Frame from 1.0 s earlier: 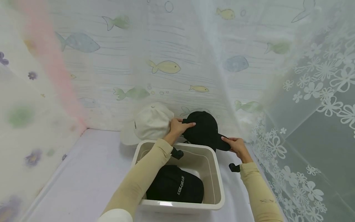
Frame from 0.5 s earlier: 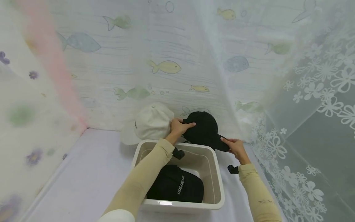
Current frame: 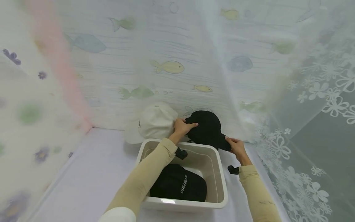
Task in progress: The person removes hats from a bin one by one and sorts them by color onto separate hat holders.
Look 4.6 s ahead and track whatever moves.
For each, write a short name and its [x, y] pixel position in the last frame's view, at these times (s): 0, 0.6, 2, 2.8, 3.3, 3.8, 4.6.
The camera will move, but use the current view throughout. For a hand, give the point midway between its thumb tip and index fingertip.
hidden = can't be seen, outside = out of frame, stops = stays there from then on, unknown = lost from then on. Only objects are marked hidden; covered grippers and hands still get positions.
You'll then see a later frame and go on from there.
left hand: [189, 123] [189, 117] [151, 167] [145, 171] stops
right hand: [225, 138] [229, 132] [180, 185] [161, 164] [158, 170] [157, 174] [160, 180]

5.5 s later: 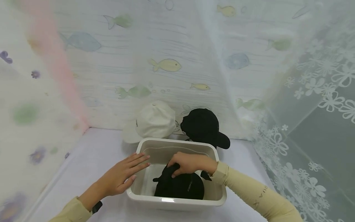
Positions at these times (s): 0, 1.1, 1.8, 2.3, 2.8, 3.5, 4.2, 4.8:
black baseball cap with white lettering: [179, 184] [182, 169] [189, 157] [203, 144] [218, 119] [206, 120] [204, 126] [203, 127]
right hand: [168, 175] [186, 153] [197, 142] [216, 126] [233, 101] [210, 100] [203, 109] [202, 114]

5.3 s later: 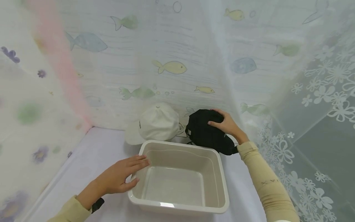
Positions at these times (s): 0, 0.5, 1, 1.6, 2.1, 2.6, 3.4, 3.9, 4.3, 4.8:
left hand: [144, 169] [167, 138] [184, 119] [189, 117] [192, 115] [190, 113] [190, 121] [190, 122] stops
right hand: [208, 116] [226, 118] [233, 135] [230, 144] [233, 137] [228, 132] [227, 140] [228, 141] [226, 142] [227, 139]

